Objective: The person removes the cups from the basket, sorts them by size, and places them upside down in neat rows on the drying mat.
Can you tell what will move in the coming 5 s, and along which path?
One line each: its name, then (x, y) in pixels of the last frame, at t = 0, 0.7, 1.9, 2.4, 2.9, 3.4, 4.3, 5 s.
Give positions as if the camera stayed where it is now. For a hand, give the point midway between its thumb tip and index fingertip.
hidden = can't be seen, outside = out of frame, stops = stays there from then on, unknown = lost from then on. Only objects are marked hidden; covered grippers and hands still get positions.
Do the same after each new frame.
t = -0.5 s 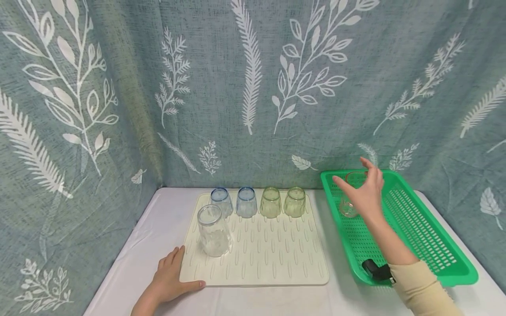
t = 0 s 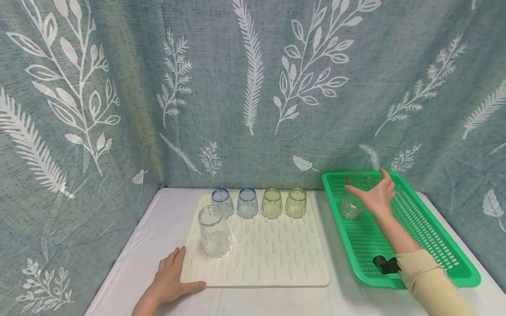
large pink transparent cup: (357, 196) (357, 196) (357, 188) (353, 178) (324, 191) (301, 213) (293, 232) (278, 244)
right hand: (351, 176) (347, 195) (343, 185) (337, 177) (310, 191) (289, 212) (281, 229) (271, 244)

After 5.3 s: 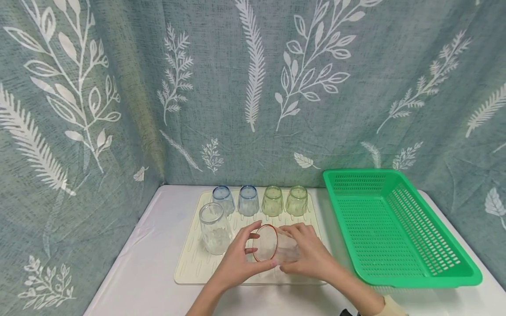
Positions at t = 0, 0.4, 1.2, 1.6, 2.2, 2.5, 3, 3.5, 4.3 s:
large pink transparent cup: (275, 245) (276, 246) (278, 240) (274, 235) (274, 232) (275, 229) (268, 224) (263, 226) (261, 230)
left hand: (260, 237) (259, 236) (244, 231) (239, 230) (238, 234) (220, 241) (188, 241) (190, 255) (191, 256)
right hand: (270, 245) (268, 245) (283, 229) (280, 232) (281, 223) (280, 216) (267, 210) (258, 213) (250, 218)

